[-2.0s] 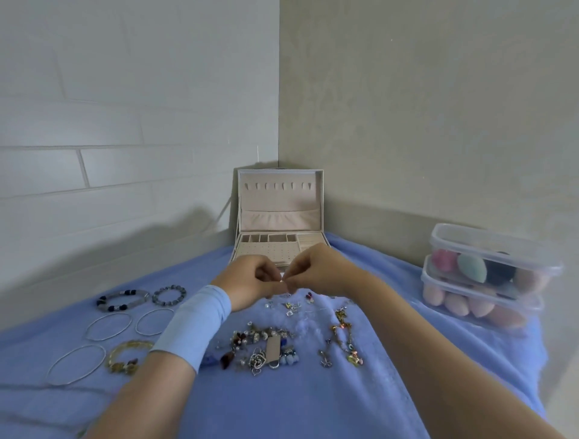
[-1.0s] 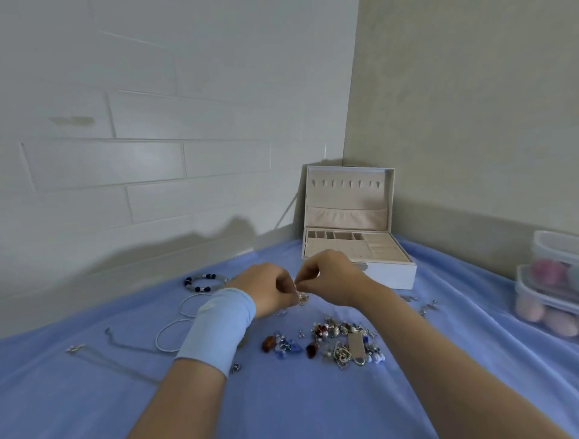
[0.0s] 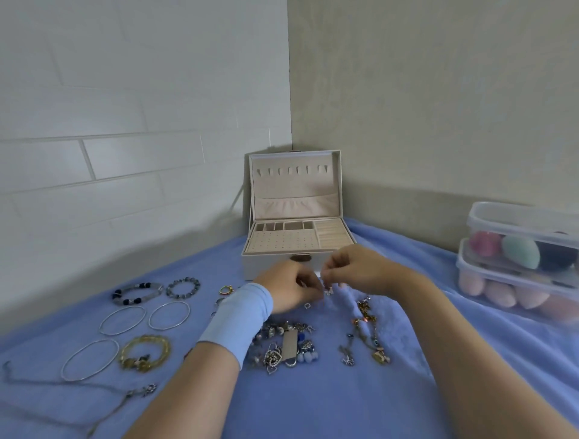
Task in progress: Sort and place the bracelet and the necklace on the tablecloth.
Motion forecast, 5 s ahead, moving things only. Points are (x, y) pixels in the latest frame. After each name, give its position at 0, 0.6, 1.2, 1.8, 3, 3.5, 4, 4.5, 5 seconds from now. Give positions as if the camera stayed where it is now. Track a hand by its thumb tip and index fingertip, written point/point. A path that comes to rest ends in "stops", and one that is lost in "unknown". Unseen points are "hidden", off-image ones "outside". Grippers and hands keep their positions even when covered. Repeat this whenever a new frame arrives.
thin silver necklace with butterfly pendant: (327, 291) (287, 255) (176, 313) outside outside stops
thin silver chain bracelet: hidden hidden hidden hidden hidden hidden (344, 277) (329, 252) (307, 256)
left hand: (321, 294)/(320, 296) (273, 235)/(273, 240) (195, 296)/(185, 307) outside (88, 310)/(84, 316) (315, 278)/(317, 286) (334, 283)/(342, 276) (328, 253)/(330, 254) (302, 250)/(309, 255)
right hand: (325, 277)/(325, 284) (305, 263)/(300, 271) (250, 267)/(248, 281) (56, 365)/(63, 383) (114, 368)/(125, 373) (349, 273)/(343, 278) (354, 281)/(371, 286) (337, 234)/(332, 248) (333, 239)/(331, 252)

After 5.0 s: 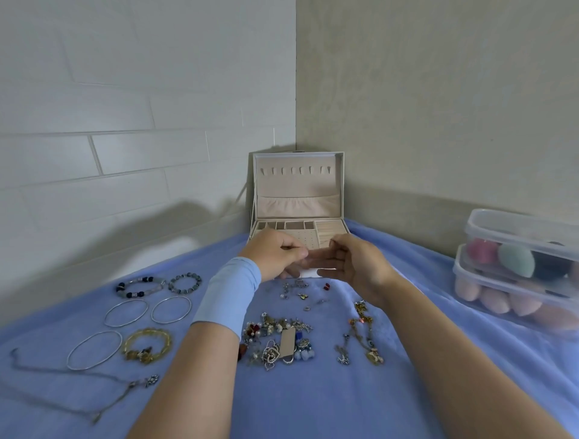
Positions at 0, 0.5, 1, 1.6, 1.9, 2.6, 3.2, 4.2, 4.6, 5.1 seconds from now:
thin silver chain bracelet: (308, 256) (300, 238) (296, 236) (257, 250) (269, 235) (337, 268) (360, 285) (368, 283) stops
silver link bracelet: hidden hidden hidden hidden hidden (370, 294) (370, 294) (350, 257) (332, 234) (338, 265)
left hand: (302, 251)/(309, 256) (284, 220)/(292, 227) (278, 217)/(282, 220) (261, 222)/(268, 231) (260, 222)/(266, 230) (316, 266)/(313, 278) (329, 292)/(332, 294) (340, 268)/(343, 261) (317, 248)/(328, 255) (307, 273)/(314, 285)
right hand: (333, 241)/(331, 254) (312, 270)/(307, 267) (303, 262)/(295, 267) (263, 246)/(259, 237) (271, 234)/(268, 239) (368, 266)/(358, 264) (390, 268)/(372, 270) (355, 246)/(350, 244) (347, 221)/(339, 218) (378, 250)/(368, 254)

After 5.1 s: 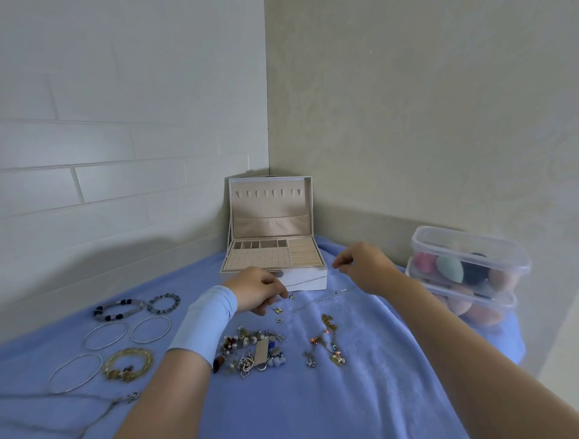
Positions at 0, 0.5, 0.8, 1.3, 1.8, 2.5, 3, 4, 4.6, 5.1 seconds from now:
silver link bracelet: (308, 280) (331, 297) (308, 303) (291, 296) (335, 295) hidden hidden hidden hidden hidden
gold necklace with orange beads: (329, 339) (329, 339) (329, 339) (329, 339) (329, 339) (330, 337) (322, 329) (289, 277) (263, 269) (249, 262)
left hand: (279, 288)/(285, 299) (293, 293)/(302, 304) (288, 309)/(303, 300) (281, 301)/(287, 295) (299, 312)/(305, 312) (322, 323)/(321, 323) (302, 342)/(298, 342) (260, 263)/(278, 243) (253, 245)/(271, 236) (201, 242)/(219, 237)
right hand: (342, 265)/(333, 269) (367, 289)/(358, 293) (331, 284)/(315, 286) (299, 295)/(304, 303) (362, 283)/(359, 290) (330, 309)/(339, 311) (309, 291)/(310, 297) (295, 299)/(287, 294) (263, 289)/(255, 288) (281, 269)/(288, 284)

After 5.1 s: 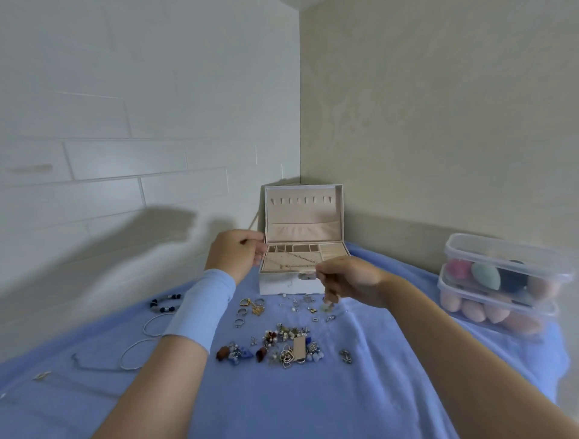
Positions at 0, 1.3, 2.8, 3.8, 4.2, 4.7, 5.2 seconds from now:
gold necklace with orange beads: (289, 262) (363, 324) stops
fine silver chain bracelet: hidden (323, 286) (306, 260) (273, 251) (294, 265) (370, 317) (375, 326)
left hand: (246, 244)/(262, 240) (305, 288)/(312, 292) (300, 260)/(305, 262) (250, 214)/(246, 222) (256, 256)/(268, 252) (342, 320)/(338, 333) (350, 331)/(341, 333)
right hand: (318, 270)/(325, 284) (344, 280)/(335, 285) (307, 242)/(306, 256) (285, 282)/(291, 300) (321, 274)/(330, 286) (405, 309)/(405, 315) (413, 306)/(408, 310)

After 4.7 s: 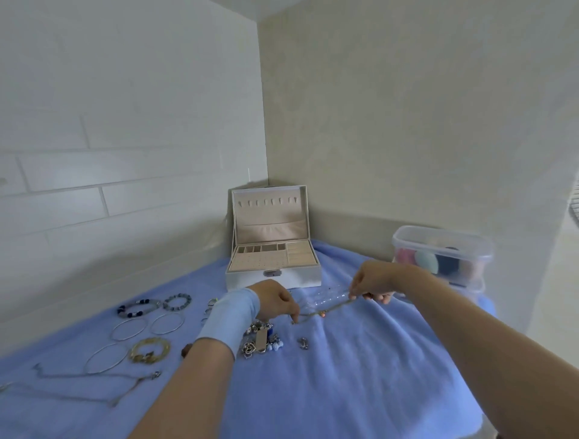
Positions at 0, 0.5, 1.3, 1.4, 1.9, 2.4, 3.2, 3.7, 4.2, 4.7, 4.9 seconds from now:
silver charm bracelet: (303, 343) (303, 343) (291, 338) (287, 332) (257, 299) (258, 288) (247, 275) (269, 296) (296, 282) (347, 323) (347, 326)
left hand: (299, 310)/(295, 322) (308, 320)/(300, 323) (287, 330)/(281, 318) (284, 320)/(274, 306) (251, 285)/(255, 278) (259, 278)/(256, 276) (237, 282)/(236, 288) (253, 282)/(255, 293) (296, 263)/(295, 269) (311, 331)/(309, 336) (311, 327)/(311, 331)
right hand: (358, 297)/(358, 302) (366, 294)/(363, 298) (284, 323)/(284, 327) (282, 312)/(280, 318) (261, 282)/(266, 291) (252, 269)/(260, 282) (249, 262)/(259, 275) (281, 295)/(285, 300) (304, 270)/(298, 279) (368, 308)/(378, 307) (361, 303)/(364, 305)

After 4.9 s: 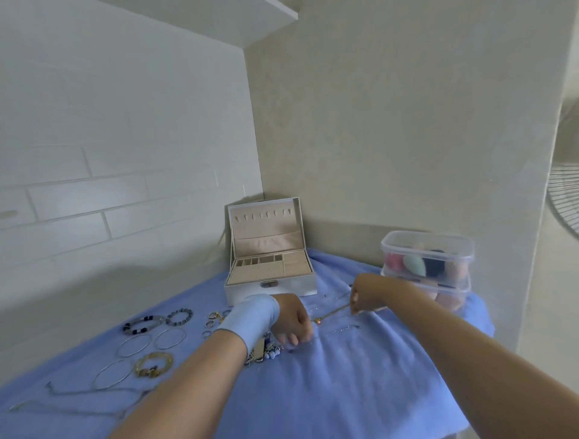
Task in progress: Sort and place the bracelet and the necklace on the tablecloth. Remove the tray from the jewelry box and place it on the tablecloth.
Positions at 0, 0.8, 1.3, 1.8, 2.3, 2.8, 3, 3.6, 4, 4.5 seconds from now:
silver charm bracelet: (339, 331) (321, 340) (321, 340) (321, 340) (321, 340) (321, 340) (321, 340) (321, 340) (321, 340) hidden
beige and white jewelry tray: (270, 267) (270, 267) (270, 267) (270, 267) (270, 267) (261, 246) (255, 269) (253, 276) (238, 284) (223, 340)
left hand: (304, 334)/(305, 338) (278, 312)/(283, 318) (238, 277)/(241, 271) (249, 249)/(259, 252) (260, 248)/(264, 252) (256, 225)/(256, 222) (259, 243)/(255, 240) (252, 303)/(243, 254) (235, 316)/(218, 266) (213, 368)/(211, 316)
right hand: (353, 309)/(357, 310) (318, 306)/(320, 306) (269, 270)/(264, 275) (279, 251)/(273, 253) (281, 247)/(279, 252) (271, 221)/(268, 226) (266, 246)/(262, 250) (249, 285)/(261, 257) (248, 310)/(250, 267) (231, 362)/(239, 319)

